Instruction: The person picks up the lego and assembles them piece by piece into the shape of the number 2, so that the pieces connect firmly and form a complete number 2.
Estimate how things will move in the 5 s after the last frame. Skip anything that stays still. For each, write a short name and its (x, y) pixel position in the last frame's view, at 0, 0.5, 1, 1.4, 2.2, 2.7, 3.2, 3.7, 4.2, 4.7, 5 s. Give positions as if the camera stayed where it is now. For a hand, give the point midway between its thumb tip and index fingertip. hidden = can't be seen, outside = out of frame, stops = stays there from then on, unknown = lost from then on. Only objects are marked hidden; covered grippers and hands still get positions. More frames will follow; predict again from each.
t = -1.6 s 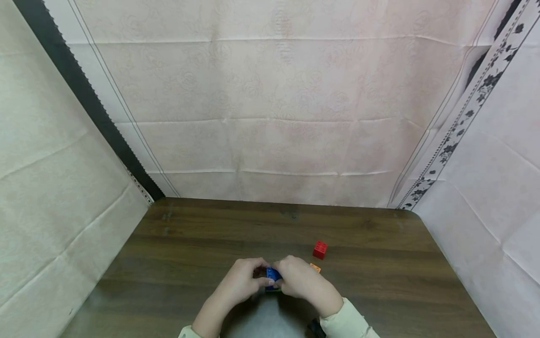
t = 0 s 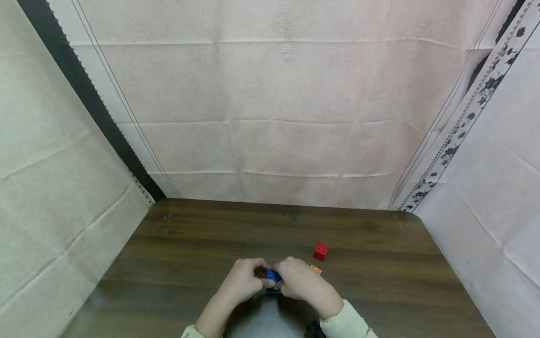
right hand: (273, 283) (275, 283) (275, 283) (274, 283) (274, 283) (275, 283) (273, 283) (272, 283) (274, 282) (286, 279) (299, 262)

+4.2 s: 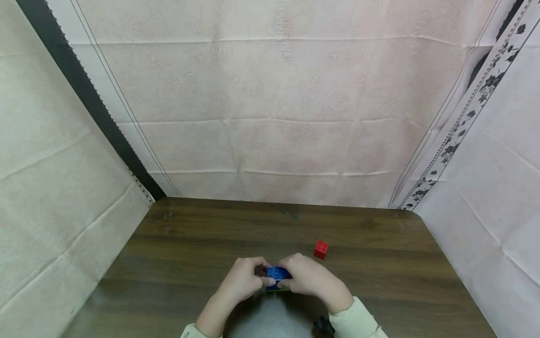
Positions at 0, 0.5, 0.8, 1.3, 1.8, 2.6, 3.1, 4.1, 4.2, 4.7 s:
red lego brick: (321, 250) (321, 250) (321, 249) (322, 247) (321, 249) (317, 250) (310, 251) (300, 256) (298, 257) (295, 260)
right hand: (274, 281) (286, 278) (299, 260) (314, 246) (314, 252) (312, 253) (303, 253) (293, 259) (292, 260) (288, 263)

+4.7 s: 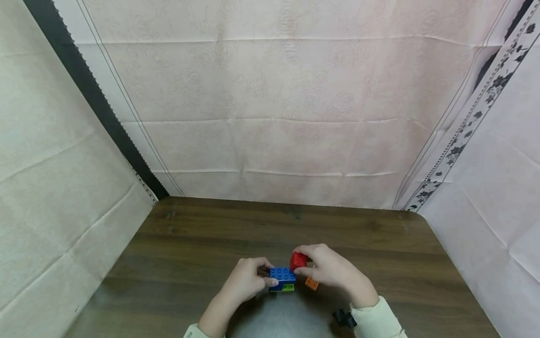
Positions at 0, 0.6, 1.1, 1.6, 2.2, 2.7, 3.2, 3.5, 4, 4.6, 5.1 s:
red lego brick: (298, 261) (295, 264) (293, 267) stops
right hand: (291, 264) (289, 266) (287, 272) (286, 273) stops

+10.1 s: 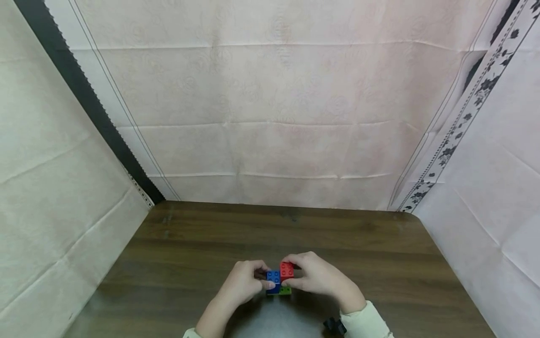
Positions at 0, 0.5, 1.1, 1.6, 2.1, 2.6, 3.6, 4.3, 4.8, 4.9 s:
flat orange lego brick: hidden (311, 276) (311, 279) (307, 278) (305, 275) (302, 272) (295, 259) (293, 257) (288, 261) (287, 263)
right hand: (279, 276) (289, 272) (307, 270) (306, 278) (303, 278) (300, 274) (295, 262) (292, 259) (287, 264) (286, 265)

